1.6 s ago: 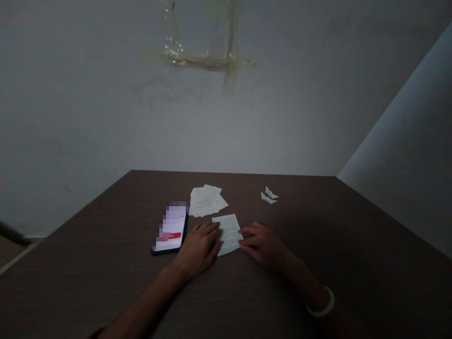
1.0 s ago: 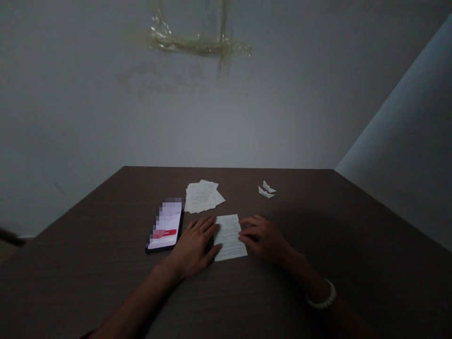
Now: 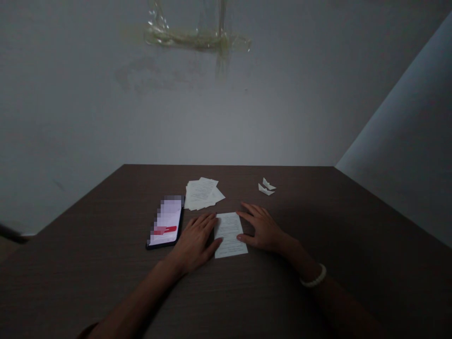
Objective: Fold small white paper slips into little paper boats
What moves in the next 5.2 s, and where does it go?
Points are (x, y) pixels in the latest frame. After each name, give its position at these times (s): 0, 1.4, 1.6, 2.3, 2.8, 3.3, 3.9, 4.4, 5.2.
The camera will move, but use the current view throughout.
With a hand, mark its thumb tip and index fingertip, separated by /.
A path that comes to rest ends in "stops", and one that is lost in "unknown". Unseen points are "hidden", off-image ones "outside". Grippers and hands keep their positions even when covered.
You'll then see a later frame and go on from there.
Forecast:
left hand: (221, 240)/(220, 220) (220, 239)/(223, 216) (220, 239)/(223, 216) (230, 256)/(230, 219) (228, 251)/(232, 225) (226, 251)/(232, 239) (227, 251)/(234, 241) (225, 251)/(233, 235) (229, 253)/(235, 239)
right hand: (238, 239)/(237, 213) (239, 229)/(241, 222) (239, 229)/(241, 224) (239, 227)/(243, 226) (239, 226)/(240, 226) (244, 223)/(238, 227) (238, 229)/(238, 229) stops

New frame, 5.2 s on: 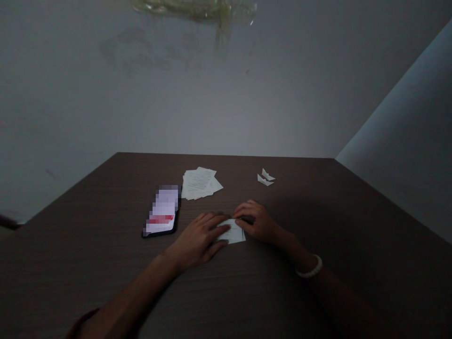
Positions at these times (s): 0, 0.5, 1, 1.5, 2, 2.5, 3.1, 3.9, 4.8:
left hand: (226, 242)/(233, 229) (225, 241)/(232, 231) (227, 243)/(234, 231) (226, 242)/(234, 231) (229, 246)/(232, 222) (227, 247)/(232, 226) (227, 250)/(233, 234) (225, 240)/(229, 227) (226, 238)/(229, 218)
right hand: (236, 221)/(233, 221) (235, 222)/(233, 221) (236, 222)/(233, 220) (237, 223)/(235, 222) (239, 225)/(237, 223) (239, 226)/(237, 225) (239, 225)/(236, 223) (244, 221)/(238, 221) (245, 214)/(241, 212)

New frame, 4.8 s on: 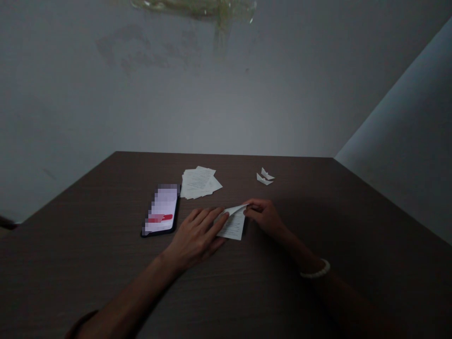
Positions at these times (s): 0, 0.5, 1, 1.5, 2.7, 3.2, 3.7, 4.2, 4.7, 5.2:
small white printed paper slip: (232, 222) (228, 217) (224, 219) (228, 219) (229, 227) (229, 229) stops
left hand: (225, 236)/(229, 216) (218, 221)/(220, 221) (222, 218)/(221, 224) (224, 220)/(223, 230) (222, 218)/(222, 222) (222, 218)/(225, 220) (222, 219)/(224, 223) (222, 219)/(222, 222) stops
right hand: (244, 212)/(241, 210) (239, 216)/(234, 212) (235, 216)/(235, 208) (239, 208)/(241, 210) (235, 214)/(236, 206) stops

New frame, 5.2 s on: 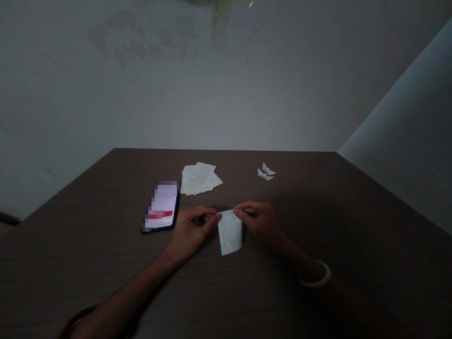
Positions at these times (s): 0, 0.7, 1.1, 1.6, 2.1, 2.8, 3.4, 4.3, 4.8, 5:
right hand: (233, 212)/(232, 212) (233, 212)/(232, 212) (233, 212)/(231, 211) (233, 213)/(231, 211) (233, 215)/(233, 215) (238, 217)/(238, 220) (236, 215)/(236, 217) (237, 209)/(238, 212) (236, 210)/(235, 213) (236, 211)/(235, 214)

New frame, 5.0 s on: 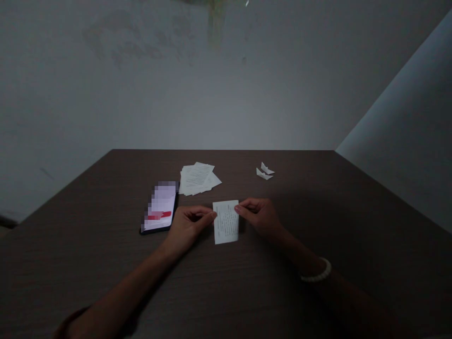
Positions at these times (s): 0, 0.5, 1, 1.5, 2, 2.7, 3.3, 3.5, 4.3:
small white printed paper slip: (226, 222) (226, 219) (228, 215) (225, 214) (228, 210) (225, 208) stops

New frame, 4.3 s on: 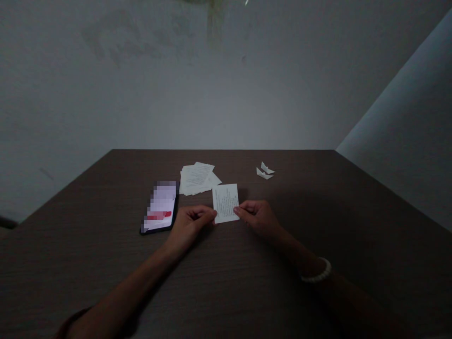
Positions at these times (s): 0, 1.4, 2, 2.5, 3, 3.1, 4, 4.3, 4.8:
small white printed paper slip: (226, 203) (230, 228) (231, 229) (234, 227) stops
left hand: (218, 212)/(215, 223) (218, 223)/(221, 211) (217, 227)/(223, 218) (221, 232)/(225, 226) (225, 249)/(225, 225) (225, 247)/(226, 223) (223, 237)/(223, 229) (223, 238)/(223, 238) (222, 237)/(218, 242)
right hand: (233, 210)/(234, 217) (235, 219)/(235, 219) (236, 222)/(235, 219) (237, 217)/(237, 215) (239, 215)/(236, 214) (240, 214)/(236, 213) (239, 219)/(234, 217) (241, 216)/(237, 215) (241, 213)/(238, 214)

